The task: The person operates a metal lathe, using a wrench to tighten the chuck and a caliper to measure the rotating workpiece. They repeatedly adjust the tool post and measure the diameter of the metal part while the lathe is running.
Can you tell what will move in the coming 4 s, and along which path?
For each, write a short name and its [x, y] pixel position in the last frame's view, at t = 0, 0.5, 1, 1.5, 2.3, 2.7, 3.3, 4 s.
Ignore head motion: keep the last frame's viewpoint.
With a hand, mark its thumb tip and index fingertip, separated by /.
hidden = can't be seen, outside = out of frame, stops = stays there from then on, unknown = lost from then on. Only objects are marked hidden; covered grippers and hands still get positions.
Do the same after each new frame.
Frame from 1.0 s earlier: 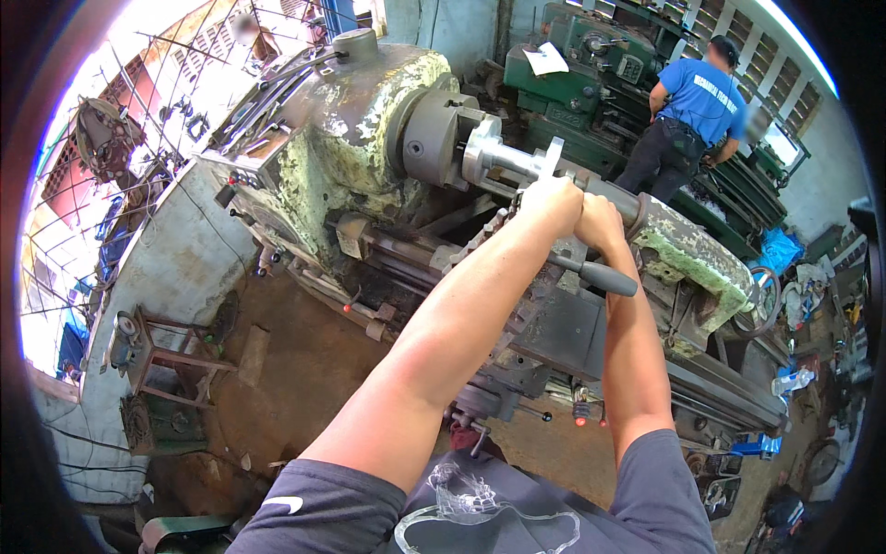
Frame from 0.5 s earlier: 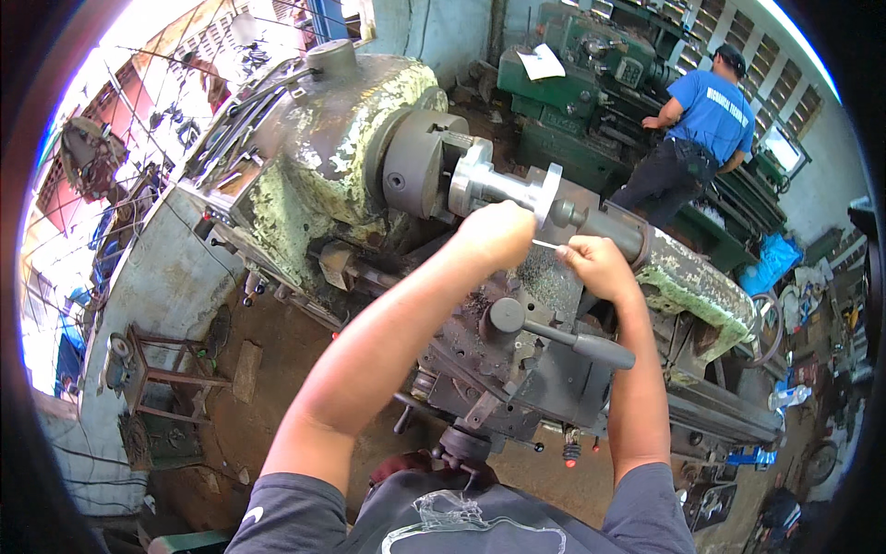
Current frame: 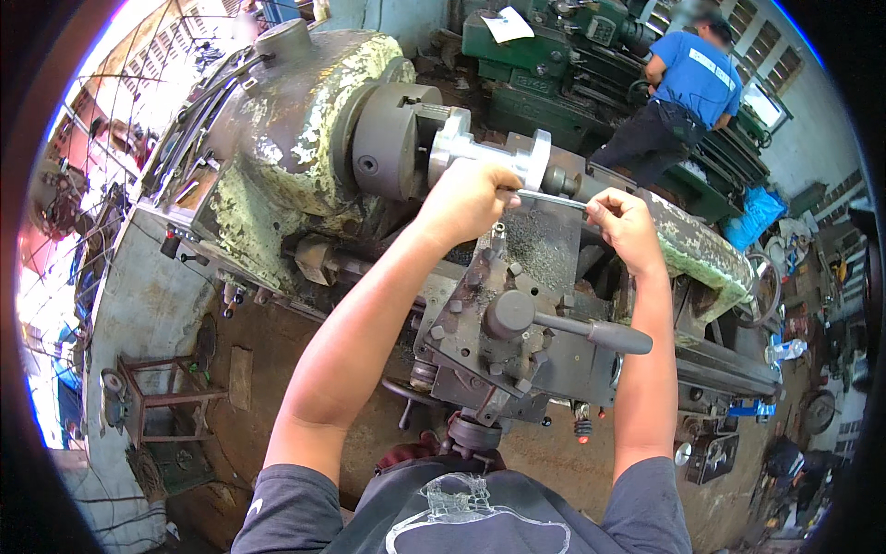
slim silver metal wrench: [548, 198] [540, 207] [541, 220] [533, 211] hidden hidden hidden [554, 224]
left hand: [516, 202]/[516, 187] [502, 221]/[505, 210] [487, 218]/[502, 209] [515, 218]/[512, 209] [566, 238]/[564, 227] [560, 222]/[559, 214] [561, 219]/[559, 213] [527, 228]/[526, 225]
right hand: [588, 205]/[587, 214] [575, 198]/[575, 201] [577, 231]/[580, 229] [546, 218]/[556, 230] [565, 224]/[568, 224] [558, 216]/[566, 213] [561, 213]/[568, 211] [557, 225]/[576, 236]

